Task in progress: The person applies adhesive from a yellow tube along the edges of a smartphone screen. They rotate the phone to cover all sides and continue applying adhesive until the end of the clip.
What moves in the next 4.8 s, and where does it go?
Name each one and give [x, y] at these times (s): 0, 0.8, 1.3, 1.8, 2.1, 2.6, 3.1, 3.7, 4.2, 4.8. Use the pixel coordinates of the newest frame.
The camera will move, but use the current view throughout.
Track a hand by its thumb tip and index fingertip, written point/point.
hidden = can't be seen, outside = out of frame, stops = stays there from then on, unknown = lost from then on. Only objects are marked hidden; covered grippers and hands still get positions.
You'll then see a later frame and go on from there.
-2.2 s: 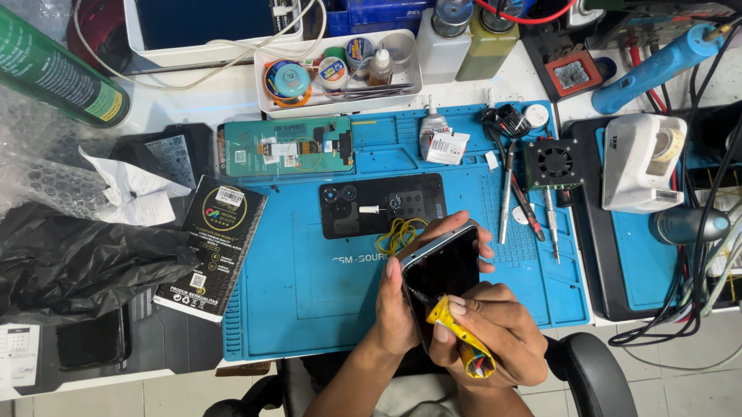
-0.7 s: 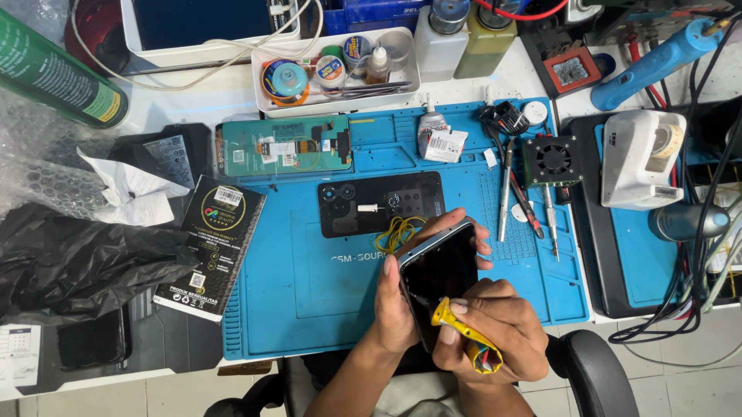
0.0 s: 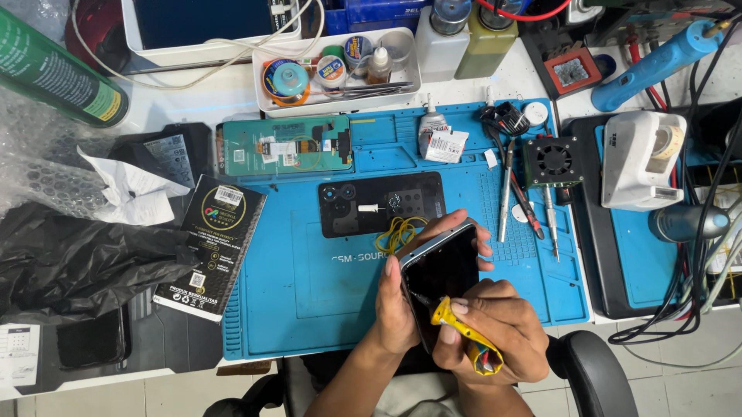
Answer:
black-screened smartphone: [442, 280] [423, 273] [445, 299] [457, 312] [438, 250] [430, 221] [433, 221] [435, 227] stops
yellow adhesive tube: [466, 332] [561, 265] [610, 222] [603, 243] [598, 338] [508, 342] [489, 343] [496, 339] [493, 344] [502, 340]
left hand: [387, 255]/[462, 213] [322, 297]/[389, 208] [349, 288]/[436, 235] [369, 278]/[480, 259] [361, 243]/[455, 207] [339, 224]/[436, 183] [342, 225]/[445, 188] [346, 226]/[448, 188] [352, 230]/[448, 195] [354, 228]/[453, 195]
right hand: [445, 315]/[459, 300] [568, 270]/[545, 252] [613, 236]/[572, 217] [598, 259]/[568, 238] [595, 357]/[585, 310] [480, 333]/[494, 312] [477, 363]/[479, 317] [478, 337]/[488, 315] [483, 365]/[484, 318] [479, 322]/[492, 308]

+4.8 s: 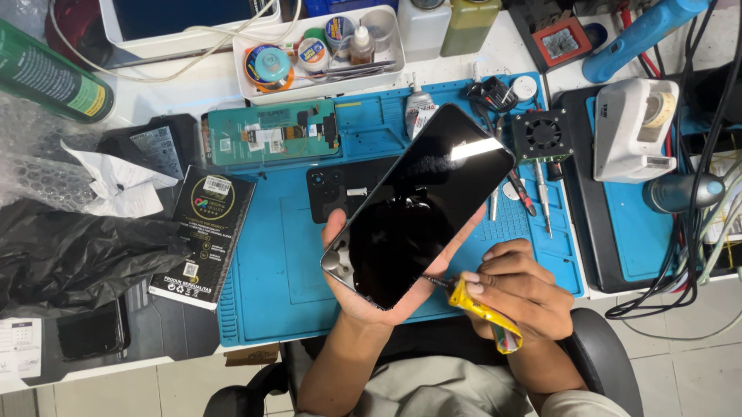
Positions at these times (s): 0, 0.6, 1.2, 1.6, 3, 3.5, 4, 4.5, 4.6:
yellow adhesive tube: [483, 313] [484, 315] [481, 318] [490, 309] [487, 312] [494, 306] [496, 306] stops
left hand: [331, 208]/[431, 170] [331, 207]/[435, 172] [330, 208]/[434, 176] [333, 207]/[430, 182] [335, 211]/[419, 191] [335, 207]/[423, 183] [335, 210]/[430, 184] [331, 205]/[428, 171] [331, 209]/[426, 179]
right hand: [461, 296]/[474, 282] [464, 317]/[472, 287] [456, 310]/[469, 280] [471, 318]/[476, 290] [463, 300]/[476, 276] [491, 321]/[490, 280] [474, 288]/[487, 272] [475, 292]/[490, 270] [479, 302]/[490, 276]

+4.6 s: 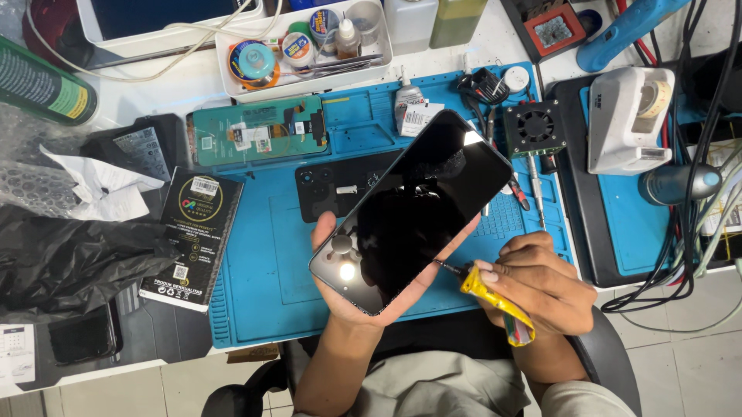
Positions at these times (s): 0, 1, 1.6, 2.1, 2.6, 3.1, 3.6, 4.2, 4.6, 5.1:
black-screened smartphone: [410, 212] [412, 215] [414, 216] [413, 217] [414, 217] [412, 221] [390, 220] [381, 220] stops
yellow adhesive tube: [496, 301] [509, 295] [513, 297] [517, 292] [508, 299] [512, 296] [565, 228] [497, 282] [480, 285] [477, 290]
left hand: [323, 208]/[419, 177] [322, 212]/[431, 177] [323, 212]/[431, 179] [322, 211]/[432, 175] [324, 210]/[433, 177] [320, 214]/[426, 176] [306, 216]/[408, 175] [303, 218]/[400, 181] stops
right hand: [475, 301]/[486, 274] [485, 284]/[497, 269] [490, 296]/[501, 268] [493, 292]/[506, 263] [481, 280]/[497, 264] [490, 282]/[503, 264] [545, 238]/[566, 193] [483, 256]/[488, 246] [469, 266]/[476, 256] [462, 270]/[470, 257]

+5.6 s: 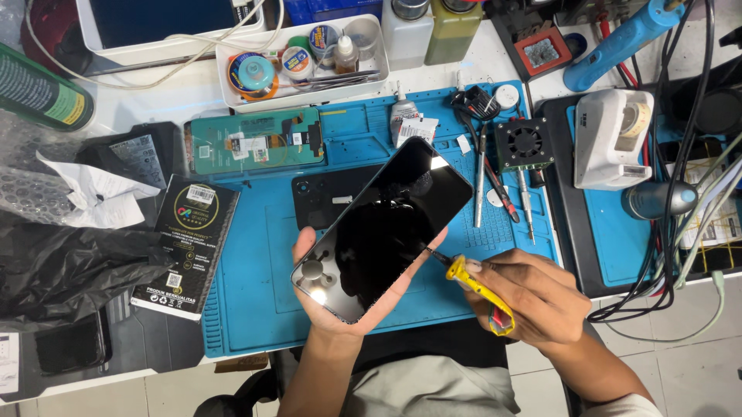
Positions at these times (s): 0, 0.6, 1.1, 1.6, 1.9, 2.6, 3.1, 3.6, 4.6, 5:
yellow adhesive tube: [481, 292] [484, 290] [507, 298] [461, 325] [466, 316] [462, 321] [469, 314] [445, 334] [514, 307] [501, 314]
left hand: [300, 226]/[393, 187] [299, 229]/[392, 192] [311, 219]/[401, 182] [317, 217]/[404, 189] [317, 221]/[403, 188] [315, 219]/[403, 185] [314, 217]/[404, 184] [313, 218]/[401, 186] [312, 219]/[408, 190] [314, 218]/[408, 192]
right hand: [470, 273]/[477, 261] [472, 276]/[480, 261] [481, 282]/[499, 267] [444, 320]/[453, 294] [451, 304]/[461, 286] [444, 313]/[454, 290] [449, 301]/[465, 283] [427, 327]/[435, 304] [494, 291]/[513, 276] [486, 296]/[496, 278]

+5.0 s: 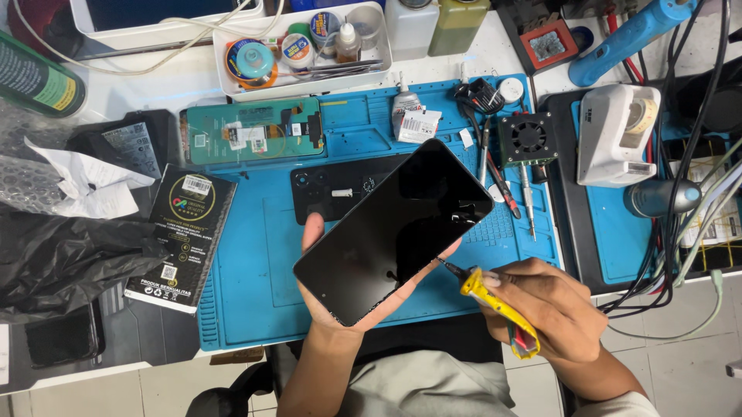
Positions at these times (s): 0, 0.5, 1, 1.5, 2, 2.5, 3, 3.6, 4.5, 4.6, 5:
yellow adhesive tube: [501, 309] [494, 309] [499, 305] [496, 307] [494, 309] [507, 299] [501, 307] [509, 302] [515, 295] [514, 300] [510, 304]
right hand: [485, 291]/[497, 273] [475, 308]/[489, 274] [486, 291]/[497, 271] [479, 305]/[492, 271] [476, 306]/[487, 276] [488, 281]/[507, 267] [480, 300]/[497, 273] [491, 296]/[509, 271] [497, 279]/[515, 263] [496, 286]/[512, 265] [486, 301]/[508, 271]

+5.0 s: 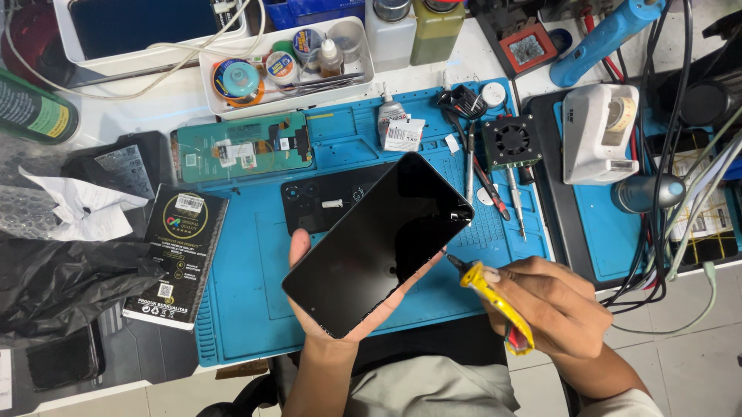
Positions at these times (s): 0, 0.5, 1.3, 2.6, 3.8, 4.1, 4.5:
yellow adhesive tube: [499, 303] [511, 290] [512, 293] [524, 285] [524, 288] [522, 290] [567, 244]
right hand: [476, 302]/[494, 271] [496, 273]/[511, 258] [494, 286]/[511, 261] [508, 258]/[527, 252] [511, 282]/[523, 253] [504, 284]/[520, 252] [538, 228]/[554, 219]

